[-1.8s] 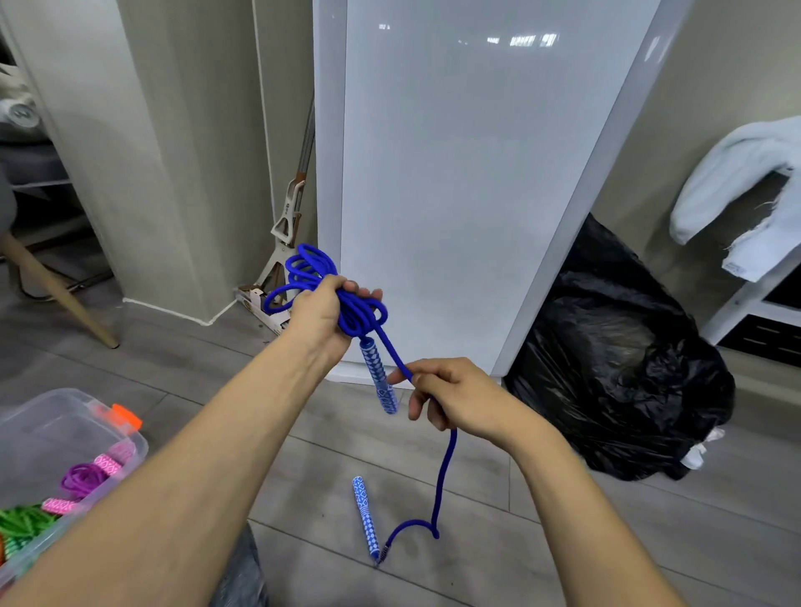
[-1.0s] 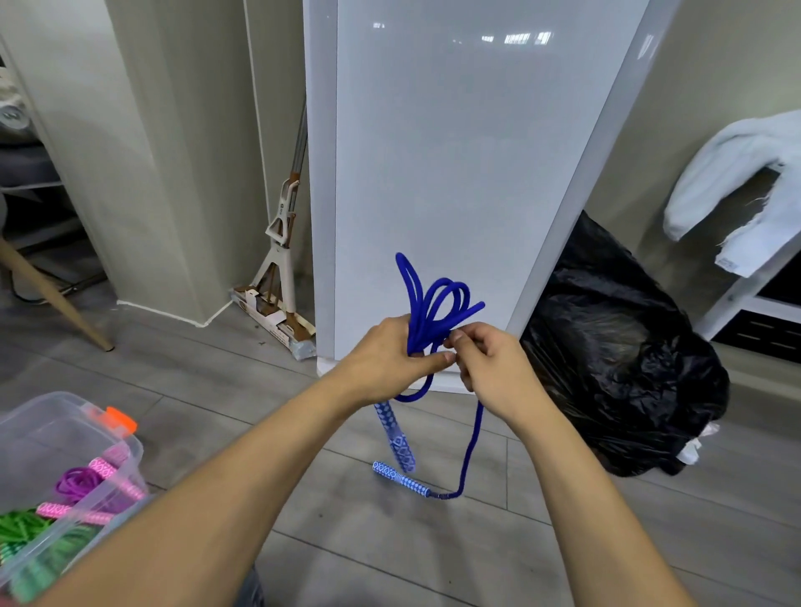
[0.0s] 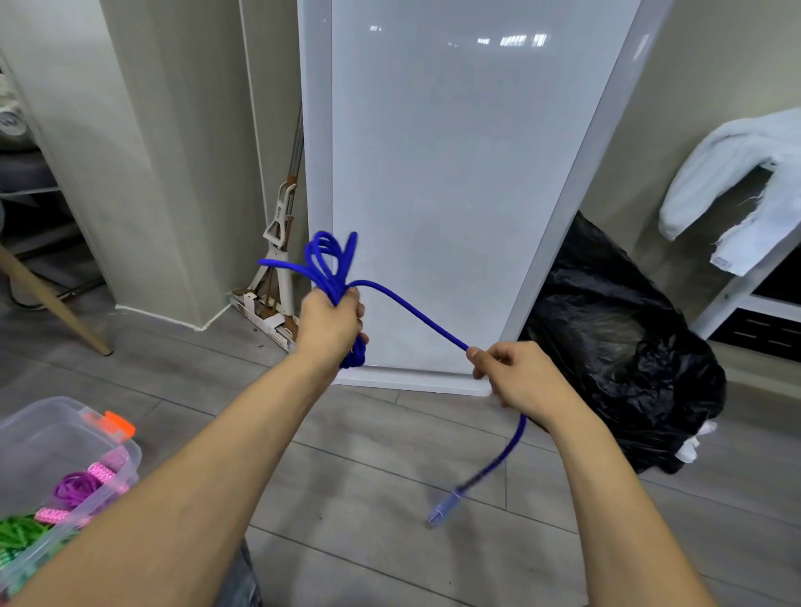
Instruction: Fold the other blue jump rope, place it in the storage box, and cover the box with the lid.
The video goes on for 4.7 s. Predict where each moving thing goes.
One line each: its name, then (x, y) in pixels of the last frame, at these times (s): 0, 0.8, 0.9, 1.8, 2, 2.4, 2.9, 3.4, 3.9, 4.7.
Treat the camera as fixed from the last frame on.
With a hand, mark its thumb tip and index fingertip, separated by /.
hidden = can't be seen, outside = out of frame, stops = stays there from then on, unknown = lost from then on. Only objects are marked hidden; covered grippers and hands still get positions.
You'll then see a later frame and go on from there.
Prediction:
blue jump rope with blue-and-white patterned handles: (337, 298) (393, 331) (380, 326) (410, 408) (430, 412) (416, 322) (364, 309) (436, 389) (380, 314) (395, 313)
left hand: (348, 291)/(351, 296) (413, 326)/(414, 331) (401, 326)/(404, 323) (386, 419)/(396, 406) (415, 416)/(422, 409) (411, 337)/(426, 322) (343, 283)/(350, 297) (436, 351)/(434, 373) (385, 302)/(394, 312) (405, 321)/(419, 306)
right hand: (471, 349)/(471, 377) (412, 357)/(404, 358) (408, 356)/(400, 356) (449, 342)/(447, 334) (460, 354)/(455, 346) (456, 348)/(442, 355) (423, 365)/(406, 373) (471, 333)/(463, 336) (448, 378)/(437, 403) (471, 290)/(469, 291)

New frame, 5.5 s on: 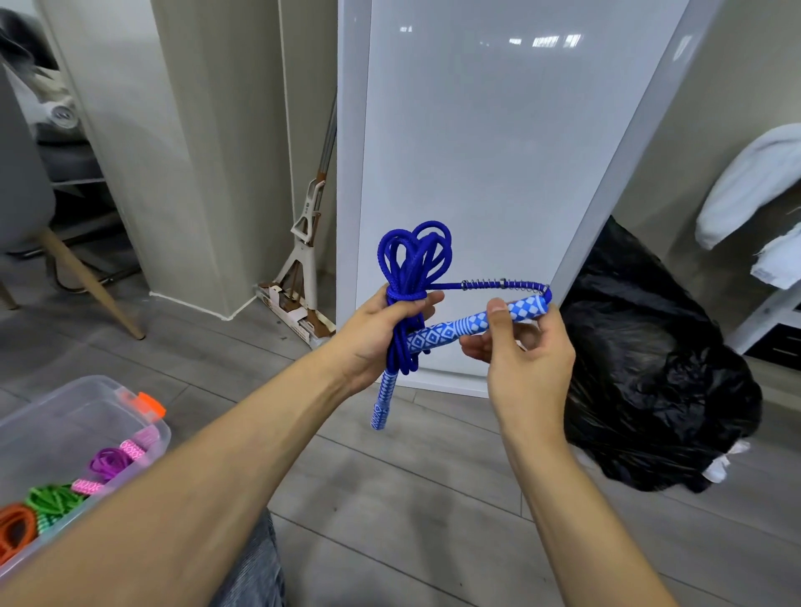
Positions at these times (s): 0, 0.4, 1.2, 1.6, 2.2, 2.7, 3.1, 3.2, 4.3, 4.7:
blue jump rope with blue-and-white patterned handles: (405, 298) (397, 299) (394, 298) (417, 310) (381, 296) (378, 297) (330, 296) (313, 308) (249, 390) (164, 393)
left hand: (423, 307)/(426, 288) (410, 307)/(409, 285) (409, 299)/(413, 290) (434, 316)/(432, 303) (385, 282)/(398, 280) (377, 279)/(393, 279) (351, 279)/(350, 282) (331, 299)/(330, 301) (268, 411)/(258, 379) (192, 405)/(166, 390)
right hand: (498, 301)/(502, 316) (473, 318)/(474, 331) (474, 316)/(468, 328) (439, 343)/(439, 349) (409, 386)/(415, 383) (369, 377)/(383, 357) (368, 392)/(384, 402) (370, 395)/(393, 412) (295, 403)/(279, 376) (220, 372)/(201, 316)

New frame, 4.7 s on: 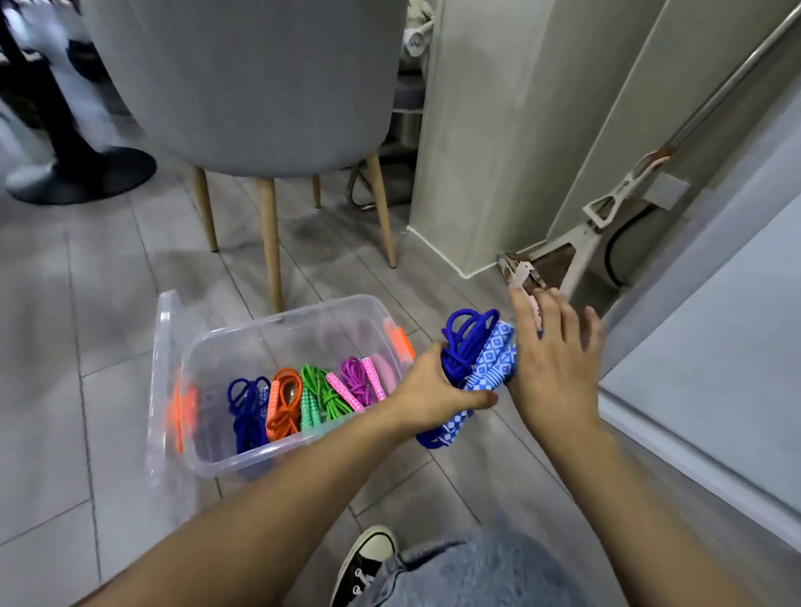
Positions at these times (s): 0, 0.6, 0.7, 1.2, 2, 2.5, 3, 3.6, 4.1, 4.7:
blue jump rope with blue-and-white patterned handles: (466, 370) (438, 368) (427, 353) (370, 332) (356, 352) (354, 374) stops
purple jump rope with pink handles: (358, 382) (358, 382) (358, 382) (358, 380) (327, 385) stops
clear plastic lid with orange handle: (164, 390) (164, 390) (164, 390) (164, 390) (164, 390) (164, 390) (165, 357) (226, 349) (298, 364) (306, 368)
left hand: (490, 399)/(460, 363) (412, 378)/(412, 357) (373, 363)/(376, 353) (368, 407)/(374, 393) (347, 415)/(344, 385) (327, 402)/(333, 383) (185, 376)/(145, 358) (266, 386)/(256, 366) (324, 428)/(324, 405) (223, 414)/(196, 395)
right hand: (518, 369)/(528, 301) (419, 354)/(428, 346) (409, 342)/(420, 335) (356, 329)/(373, 313) (347, 358)/(368, 335) (363, 365)/(360, 341) (385, 389)/(386, 363) (386, 375)/(390, 353) (392, 376)/(400, 353) (404, 388)/(409, 363)

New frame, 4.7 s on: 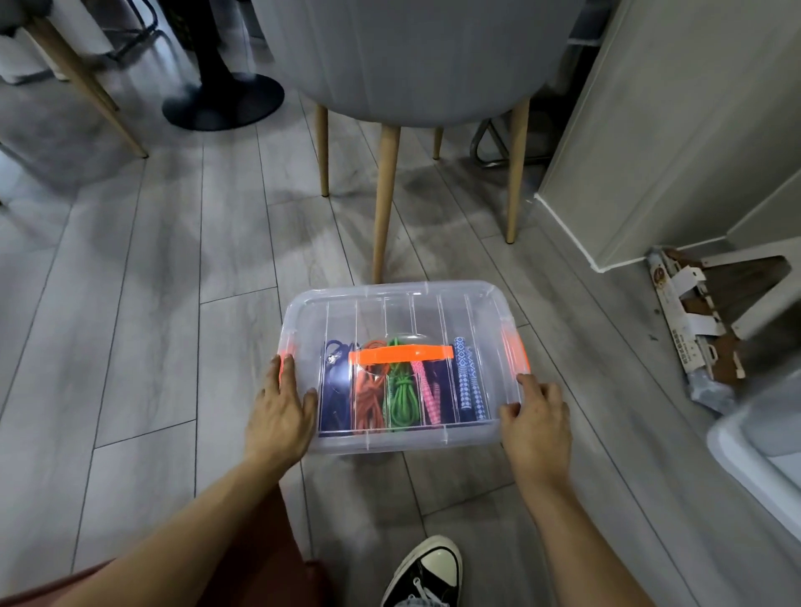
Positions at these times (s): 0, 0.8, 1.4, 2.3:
blue jump rope with blue-and-white patterned handles: (459, 383) (588, 448) outside outside
purple jump rope with pink handles: (431, 390) (556, 444) outside outside
clear plastic storage box with orange latches: (403, 375) (530, 415) (750, 606) outside
clear plastic lid with orange handle: (402, 358) (536, 399) (768, 589) outside
left hand: (312, 389)/(290, 361) (420, 360)/(415, 375) (635, 464)/(609, 470) outside
right hand: (511, 411)/(522, 382) (656, 503)/(705, 484) outside outside

